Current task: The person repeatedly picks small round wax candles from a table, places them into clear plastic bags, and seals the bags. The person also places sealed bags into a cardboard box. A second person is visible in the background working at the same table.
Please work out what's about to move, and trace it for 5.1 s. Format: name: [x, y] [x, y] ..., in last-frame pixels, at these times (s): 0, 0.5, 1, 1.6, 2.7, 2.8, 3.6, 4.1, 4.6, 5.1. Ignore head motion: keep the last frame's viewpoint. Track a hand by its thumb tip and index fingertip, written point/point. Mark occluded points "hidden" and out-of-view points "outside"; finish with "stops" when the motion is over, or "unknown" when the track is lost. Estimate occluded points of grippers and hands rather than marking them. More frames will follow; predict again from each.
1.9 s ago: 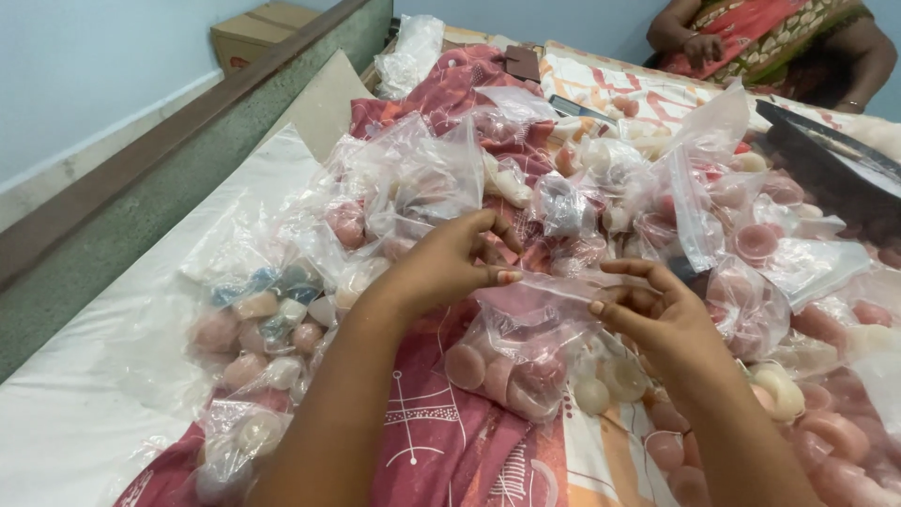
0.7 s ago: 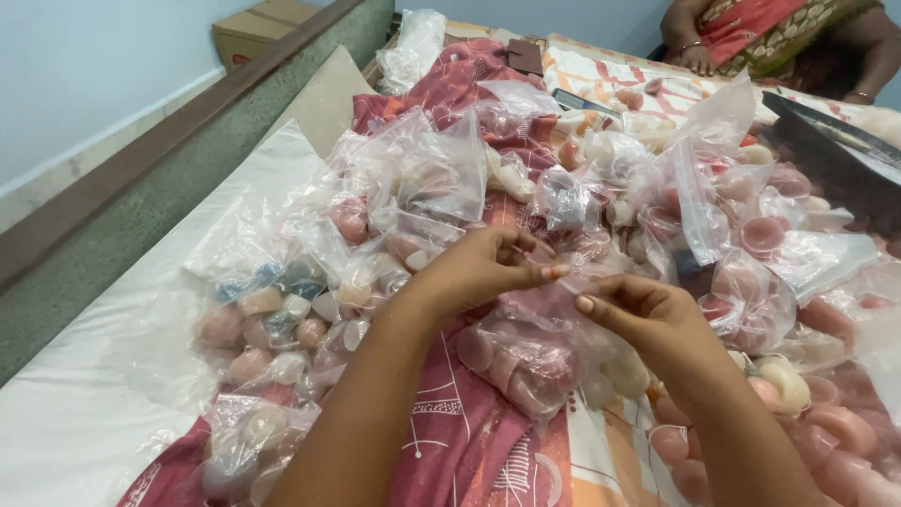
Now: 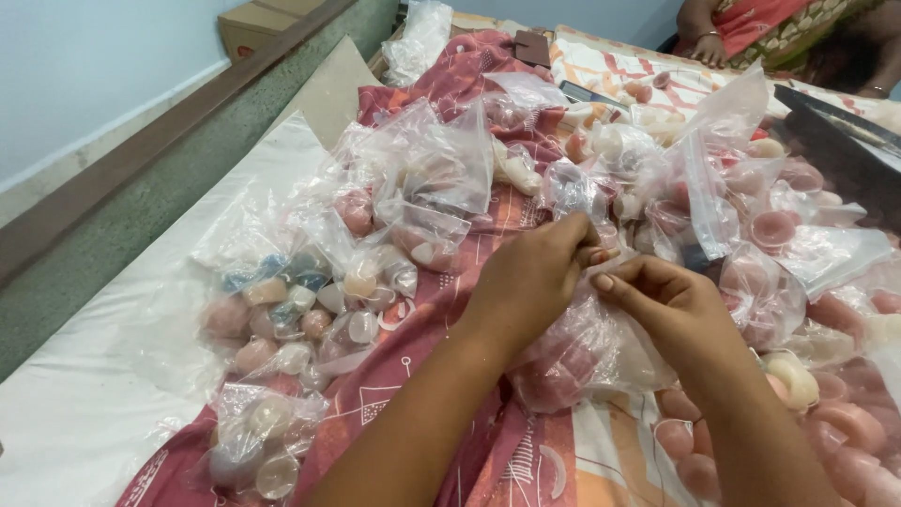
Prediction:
clear zip bag of pink candles: [577, 345] [574, 343] [563, 339] [555, 329] [554, 333] [554, 333] [545, 326] stops
left hand: [589, 252]/[585, 244] [585, 254]/[580, 242] [597, 269]/[569, 259] [593, 260]/[565, 250] [588, 264]/[565, 248] [588, 263]/[565, 252] [581, 251]/[544, 253] [585, 256]/[555, 251] [588, 270]/[575, 256] [591, 270]/[572, 261]
right hand: [606, 284]/[598, 286] [603, 282]/[594, 283] [598, 285]/[591, 284] [597, 287]/[592, 289] [596, 283]/[590, 286] [593, 282]/[588, 285] [600, 282]/[596, 283] [601, 294]/[597, 297] [614, 296]/[611, 304] [614, 295]/[610, 299]

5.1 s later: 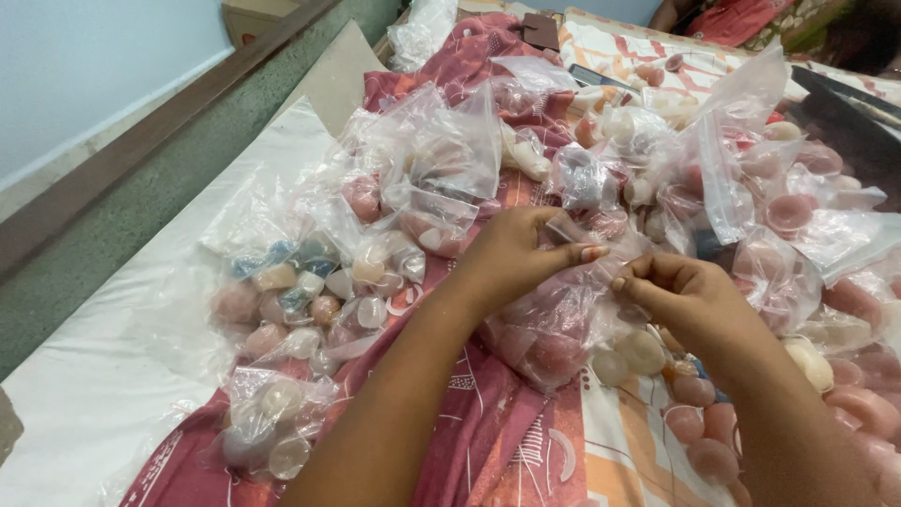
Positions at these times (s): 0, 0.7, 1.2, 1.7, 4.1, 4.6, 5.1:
clear zip bag of pink candles: [556, 317] [550, 313] [547, 312] [545, 309] outside outside hidden
left hand: [599, 258]/[580, 249] [590, 252]/[567, 242] [586, 250]/[565, 244] [588, 247]/[568, 240] outside outside unknown
right hand: [623, 283]/[618, 289] [619, 284]/[615, 294] [630, 288]/[622, 300] [644, 284]/[638, 299] unknown

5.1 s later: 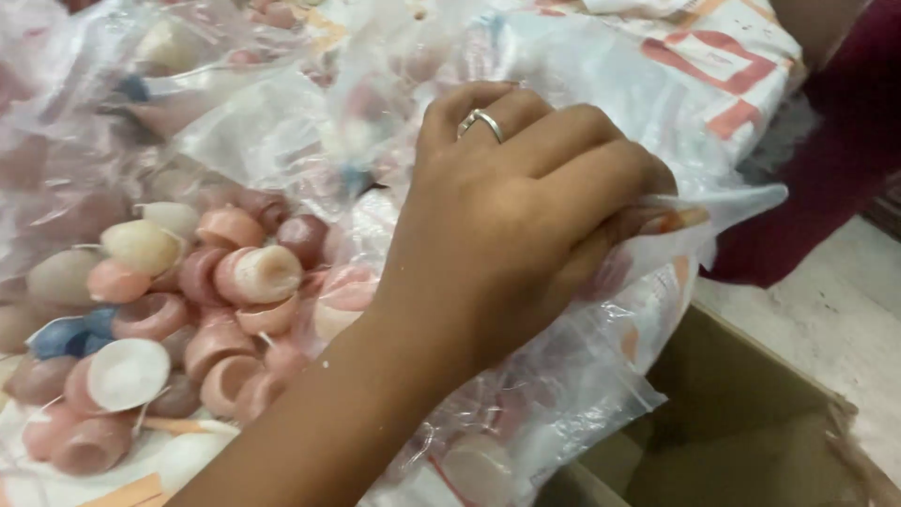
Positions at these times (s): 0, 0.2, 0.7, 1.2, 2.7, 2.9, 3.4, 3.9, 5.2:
clear zip bag of pink candles: [648, 253] [845, 326] outside [880, 458] [744, 436] [753, 439] [715, 473] stops
open brown cardboard box: [718, 430] [724, 469] [857, 458] stops
left hand: [657, 212]/[641, 194] [775, 287]/[780, 294] [880, 431]/[886, 418] [831, 464]/[846, 446] [717, 437]/[721, 438] [716, 432]/[721, 435] [824, 407]/[831, 395] outside [767, 267]/[831, 180]
right hand: [874, 440]/[857, 420] [882, 489]/[862, 462] [889, 489]/[883, 401] [878, 474]/[862, 440] [789, 451]/[782, 444] [791, 448]/[782, 441] [787, 424]/[787, 413] [824, 272]/[820, 250] outside/[838, 180]

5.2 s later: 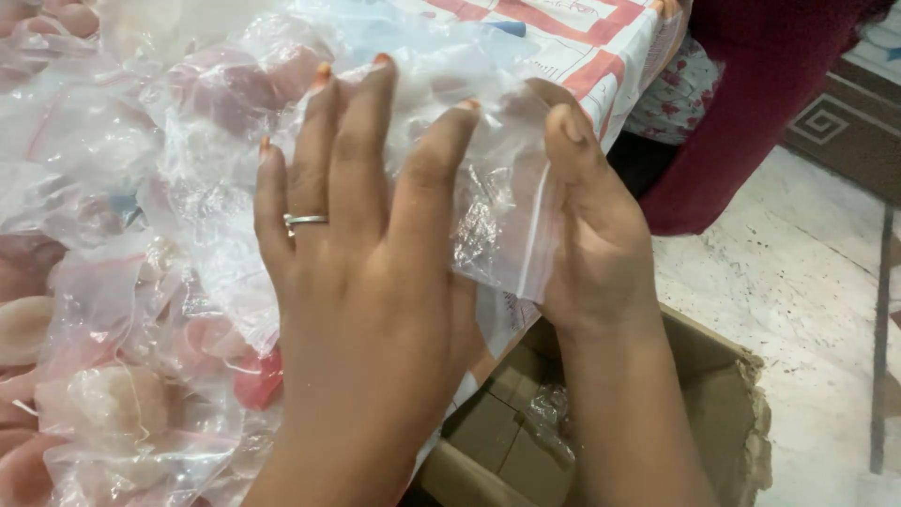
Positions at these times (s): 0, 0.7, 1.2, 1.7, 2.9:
small clear zip bag with pale candles: [500, 211] [682, 289] [537, 394] stops
left hand: [433, 227]/[453, 109] [648, 316]/[641, 314] [505, 384]/[506, 384] [507, 376]/[502, 370] [507, 379]/[499, 380]
right hand: [576, 120]/[513, 109] [718, 283]/[685, 270] [577, 383]/[573, 382] [585, 382]/[580, 379] [576, 381]/[570, 379]

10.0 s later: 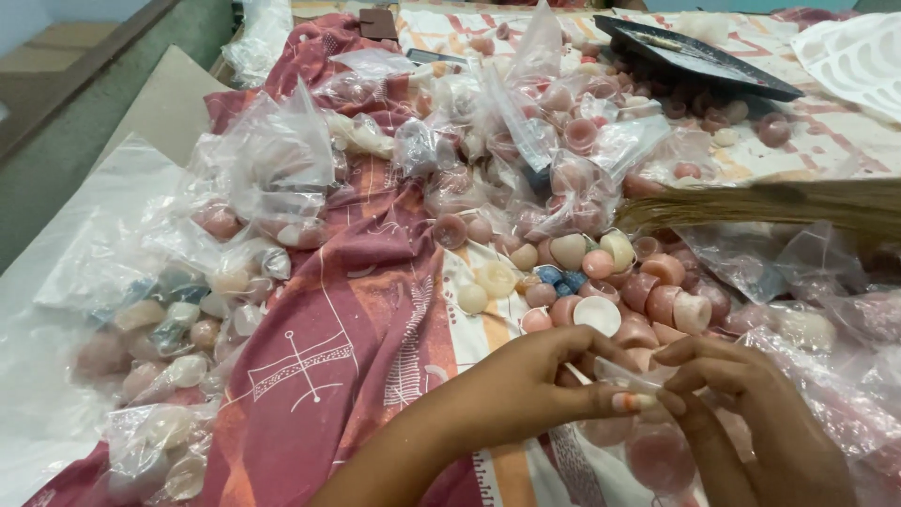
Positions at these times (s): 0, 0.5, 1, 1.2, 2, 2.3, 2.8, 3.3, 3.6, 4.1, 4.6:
clear zip bag of pink and cream candles: [655, 430] [536, 475] [515, 471] [507, 439] [437, 369] [425, 324] [392, 353] [393, 338] [403, 336] [393, 333] [384, 329]
left hand: [633, 406]/[623, 373] [527, 455]/[537, 403] [490, 444]/[514, 427] [483, 421]/[506, 408] [450, 322]/[456, 321] [431, 301]/[428, 302] [419, 325]/[385, 322] [403, 304]/[402, 311] [396, 297]/[401, 300] [387, 291]/[386, 300] [377, 284]/[375, 298]
right hand: [672, 397]/[683, 374] [565, 447]/[576, 431] [592, 449]/[600, 391] [577, 426]/[576, 401] [508, 365]/[518, 359] [481, 334]/[494, 333] [446, 344]/[467, 345] [458, 349]/[467, 341] [480, 353]/[484, 342] [487, 335]/[491, 329] [467, 329]/[476, 325]

